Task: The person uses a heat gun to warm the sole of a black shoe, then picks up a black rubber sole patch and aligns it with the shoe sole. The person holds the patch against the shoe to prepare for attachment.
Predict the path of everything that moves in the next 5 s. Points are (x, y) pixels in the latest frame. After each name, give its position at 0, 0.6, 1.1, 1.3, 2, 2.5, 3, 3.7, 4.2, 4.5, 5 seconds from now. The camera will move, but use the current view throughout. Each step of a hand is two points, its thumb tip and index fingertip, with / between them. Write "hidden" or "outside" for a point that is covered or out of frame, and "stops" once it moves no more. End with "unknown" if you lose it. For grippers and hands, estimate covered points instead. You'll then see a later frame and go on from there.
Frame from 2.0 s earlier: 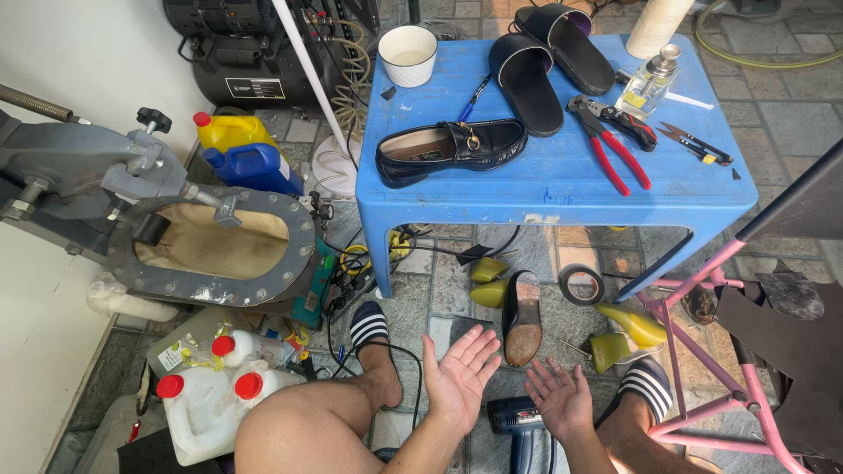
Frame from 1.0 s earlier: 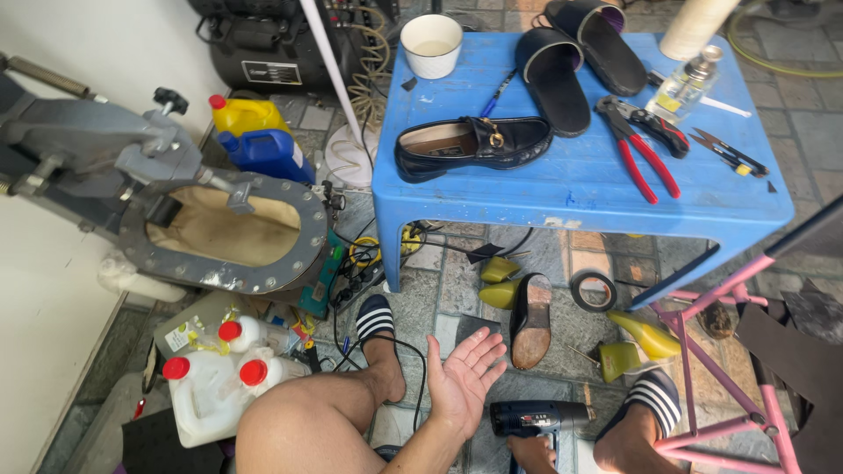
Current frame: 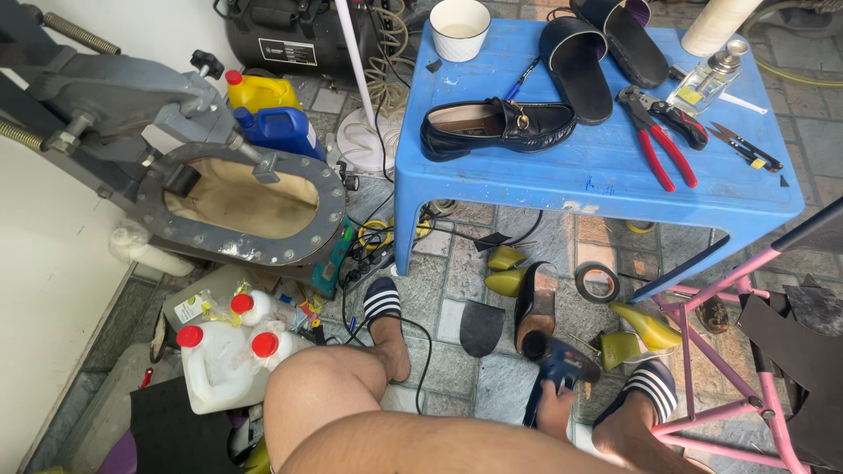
dark blue heat gun: (560, 365) (618, 333) (582, 339) (572, 357) (566, 372) (577, 357) (568, 355) (554, 366) (556, 364) (559, 368) (552, 364)
left hand: (580, 439)/(625, 424) (500, 399)/(522, 383) (500, 283)/(508, 291) (533, 312)/(544, 343) (494, 334)/(485, 348) (485, 352)/(475, 350) (471, 364)/(463, 360) stops
right hand: (535, 373)/(549, 376) (617, 355)/(602, 363) (582, 370)/(579, 357) (568, 396)/(567, 374) (542, 394)/(543, 398) (552, 381)/(554, 384) (545, 380)/(545, 381) (537, 391)/(539, 392) (535, 387)/(536, 389) (541, 392)/(545, 394) (534, 391)/(535, 393)

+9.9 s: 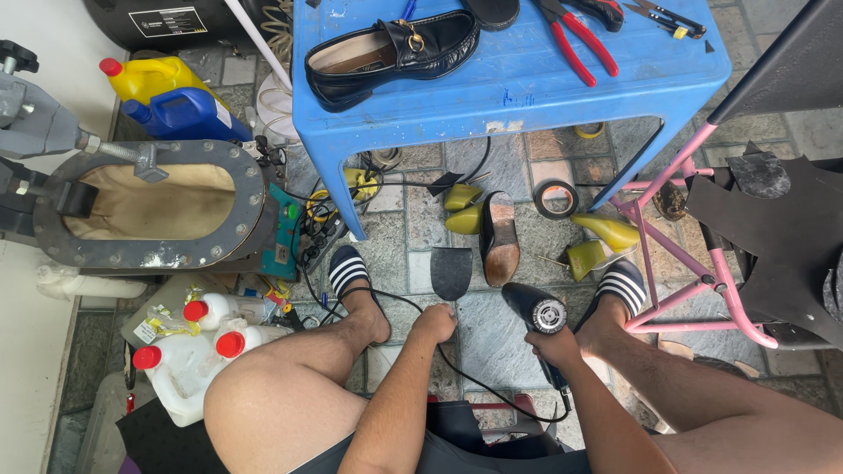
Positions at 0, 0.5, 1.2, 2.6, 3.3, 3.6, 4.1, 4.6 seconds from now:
dark blue heat gun: (536, 309) (552, 279) (521, 311) (525, 309) (472, 259) (460, 260) (452, 265) (476, 286)
left hand: (455, 321)/(451, 314) (449, 321)/(445, 315) (452, 321)/(449, 316) (457, 317)/(453, 312) (394, 289)/(390, 276) (377, 304)/(367, 294) (396, 309)/(391, 294) (390, 259)/(398, 263)
right hand: (527, 338)/(532, 339) (534, 302)/(537, 300) (514, 340)/(518, 341) (520, 337)/(526, 332) (465, 285)/(476, 268) (457, 281)/(482, 256) (445, 288)/(470, 285) (478, 307)/(482, 310)

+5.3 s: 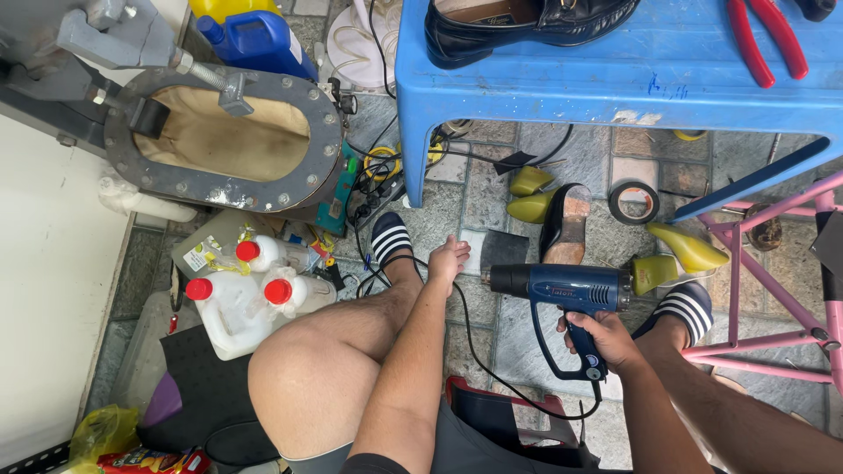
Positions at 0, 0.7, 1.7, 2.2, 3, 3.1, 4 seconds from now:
dark blue heat gun: (564, 288) (564, 287) (550, 254) (541, 235) (518, 269) (522, 273) (546, 249)
left hand: (451, 236)/(468, 243) (452, 236)/(470, 245) (471, 261)/(458, 243) (448, 288)/(433, 266) (455, 289)/(440, 269) (455, 291)/(441, 271) (461, 296)/(445, 275)
right hand: (569, 314)/(563, 313) (572, 312)/(564, 311) (537, 276)/(559, 278) (527, 254)/(548, 252) (510, 295)/(530, 282) (515, 301)/(536, 290) (534, 271)/(565, 261)

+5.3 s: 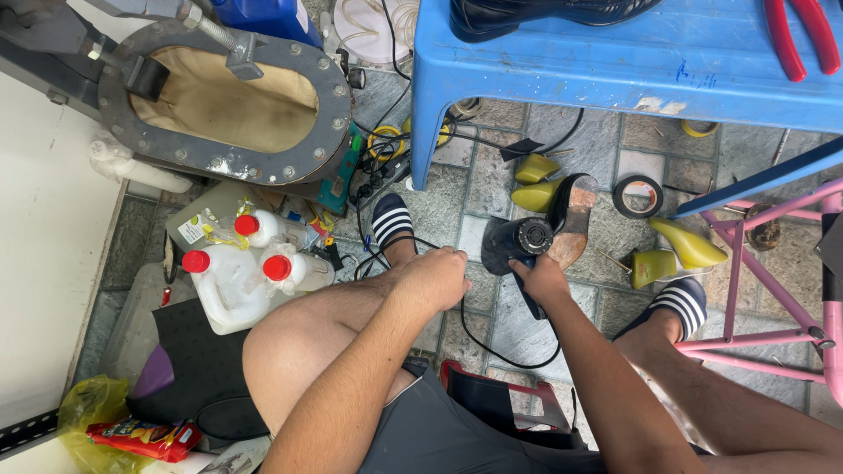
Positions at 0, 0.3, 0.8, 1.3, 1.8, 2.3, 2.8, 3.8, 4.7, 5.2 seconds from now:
dark blue heat gun: (524, 242) (524, 257) (538, 263) (549, 242) (530, 228) (530, 259) (539, 246) (535, 227) (528, 261) (550, 249)
right hand: (510, 262)/(535, 258) (510, 278)/(531, 276) (526, 286)/(550, 280) (536, 263)/(557, 267) (516, 248)/(537, 246) (513, 282)/(534, 279) (525, 268)/(547, 269) (522, 247)/(542, 245) (517, 288)/(535, 283) (539, 276)/(563, 267)

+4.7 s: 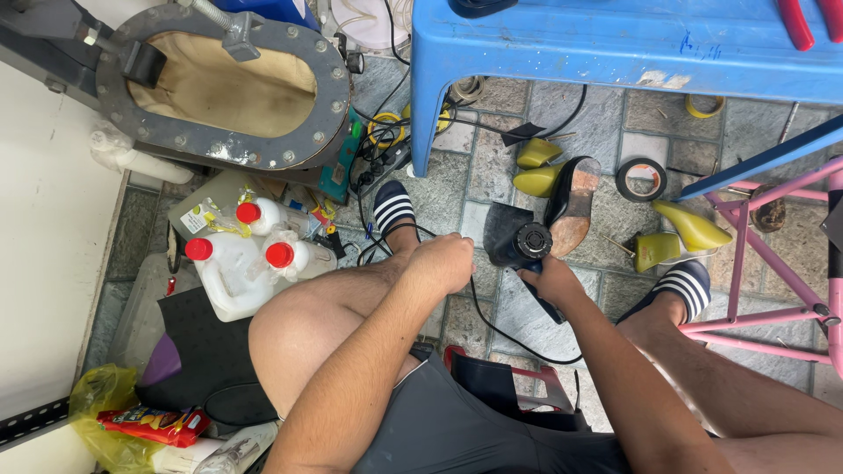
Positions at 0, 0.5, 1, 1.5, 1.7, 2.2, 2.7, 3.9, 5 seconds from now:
dark blue heat gun: (528, 246) (550, 235) (549, 221) (543, 211) (536, 213) (523, 233) (538, 253) (536, 233) (538, 216)
right hand: (518, 273)/(535, 269) (539, 261)/(564, 253) (542, 245)/(566, 241) (529, 231)/(552, 231) (522, 234)/(544, 226) (509, 255)/(530, 251) (527, 278)/(548, 273) (525, 257)/(546, 253) (526, 237)/(549, 235)

